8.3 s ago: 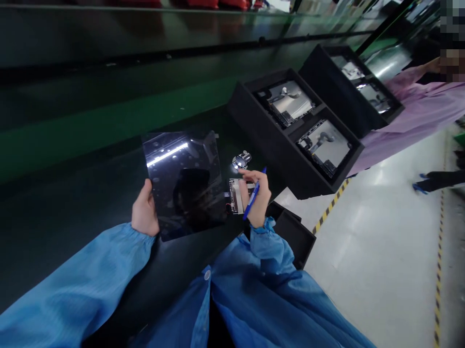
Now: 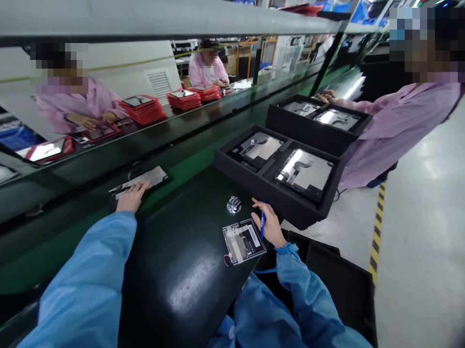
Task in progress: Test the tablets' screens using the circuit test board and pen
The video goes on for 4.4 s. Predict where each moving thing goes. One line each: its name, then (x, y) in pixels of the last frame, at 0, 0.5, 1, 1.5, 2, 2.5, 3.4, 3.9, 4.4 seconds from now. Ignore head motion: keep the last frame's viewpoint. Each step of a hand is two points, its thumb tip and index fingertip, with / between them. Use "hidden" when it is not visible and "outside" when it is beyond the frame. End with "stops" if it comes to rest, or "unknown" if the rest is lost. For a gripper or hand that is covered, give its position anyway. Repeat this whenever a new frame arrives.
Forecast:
tablet screen panel with silver back: (139, 184) (43, 245) stops
tablet screen panel with silver back: (305, 172) (305, 172) (306, 175) (305, 161) (183, 227) (191, 242) (190, 233) (192, 235) (194, 236)
blue pen: (262, 223) (260, 229) (262, 231) (265, 229) (255, 255) (266, 248) (213, 267) (219, 232) (208, 234)
circuit test board: (243, 242) (243, 242) (243, 242) (243, 242) (241, 235) (239, 228) (244, 225) stops
left hand: (146, 190)/(152, 187) (268, 176)/(267, 169) (291, 185)/(283, 174) (296, 164)/(285, 151) (170, 246)/(158, 231) (172, 263)/(166, 243) (180, 259)/(182, 239) (186, 261)/(183, 239) (190, 263)/(191, 242)
right hand: (254, 213)/(253, 208) (251, 219)/(250, 214) (254, 219)/(254, 214) (258, 217)/(257, 215) (241, 254)/(241, 246) (251, 236)/(246, 228) (189, 260)/(200, 266) (199, 221)/(199, 222) (197, 236)/(194, 230)

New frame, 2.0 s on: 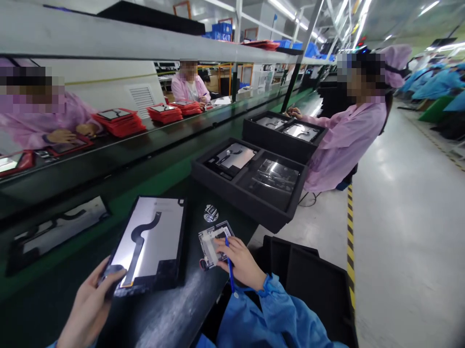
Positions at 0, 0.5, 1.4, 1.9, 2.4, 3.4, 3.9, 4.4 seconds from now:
tablet screen panel with silver back: (150, 242) (160, 256) (162, 248) (164, 250) (166, 251) (156, 261) (164, 255) (164, 253)
blue pen: (230, 263) (236, 254) (183, 281) (190, 242) (181, 247) (184, 240) (216, 242) (218, 253)
circuit test board: (217, 245) (214, 237) (219, 234) (219, 234) (219, 234) (219, 234) (212, 238) (218, 244)
left hand: (133, 264)/(122, 249) (137, 284)/(131, 262) (148, 279)/(152, 256) (155, 280)/(152, 255) (158, 281)/(162, 257) (150, 248)/(156, 241) (186, 248)/(189, 244) (194, 250)/(197, 248)
right hand: (216, 264)/(215, 255) (222, 243)/(217, 235) (157, 278)/(169, 283) (169, 233)/(170, 234) (169, 251)/(165, 244) (159, 244)/(163, 229) (197, 237)/(195, 228) (204, 242)/(198, 238)

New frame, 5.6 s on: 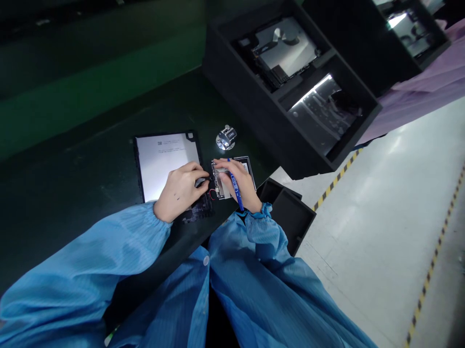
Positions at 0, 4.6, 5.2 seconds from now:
tablet screen panel with silver back: (171, 174) (184, 170) (168, 170)
blue pen: (236, 189) (237, 182) (204, 190)
left hand: (206, 179)/(210, 178) (138, 163)/(172, 160) (132, 172)/(158, 165)
right hand: (220, 173)/(213, 168) (216, 172)/(223, 141) (182, 185)/(209, 138)

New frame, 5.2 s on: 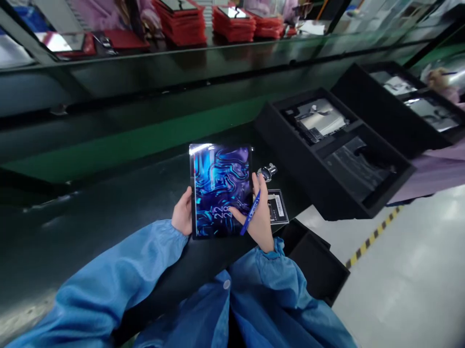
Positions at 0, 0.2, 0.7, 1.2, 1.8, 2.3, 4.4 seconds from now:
tablet screen panel with silver back: (222, 190) (221, 191) (225, 195) (226, 197) (226, 198) (230, 208) (220, 201)
blue pen: (251, 212) (254, 213) (275, 178) (283, 209) (297, 217) (283, 179) (289, 173)
clear protective film: hidden hidden (227, 193) (230, 190) (235, 194) (217, 182) hidden
left hand: (194, 187)/(210, 185) (192, 188)/(208, 185) (194, 192)/(207, 190) (195, 193)/(210, 191) (199, 192)/(216, 192) (205, 199)/(220, 199) (196, 192)/(212, 195)
right hand: (233, 204)/(261, 173) (235, 207)/(260, 176) (260, 158)/(263, 162) (260, 193)/(265, 200) (270, 197)/(275, 209) (252, 170)/(257, 145) (270, 154)/(267, 152)

